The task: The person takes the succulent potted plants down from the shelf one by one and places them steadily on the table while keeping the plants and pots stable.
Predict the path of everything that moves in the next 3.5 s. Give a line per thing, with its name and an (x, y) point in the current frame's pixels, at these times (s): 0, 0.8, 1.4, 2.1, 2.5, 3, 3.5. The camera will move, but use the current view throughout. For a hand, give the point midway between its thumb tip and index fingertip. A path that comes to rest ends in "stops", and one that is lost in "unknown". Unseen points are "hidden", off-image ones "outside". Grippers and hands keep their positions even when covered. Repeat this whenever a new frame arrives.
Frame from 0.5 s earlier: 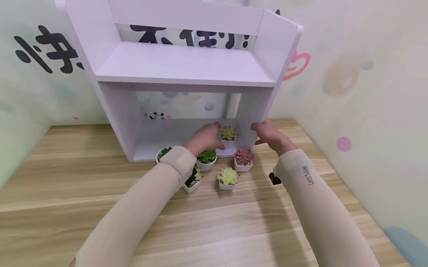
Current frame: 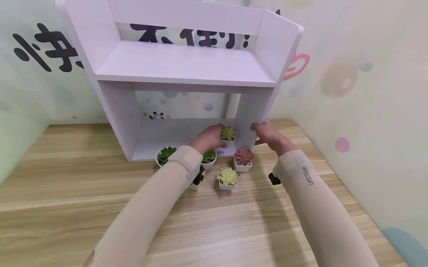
yellow-green succulent in white square pot: (228, 136) (228, 136) (228, 121) (183, 144) (158, 171) (151, 180) (151, 182)
left hand: (224, 135) (224, 138) (223, 125) (179, 146) (154, 170) (148, 181) (149, 183)

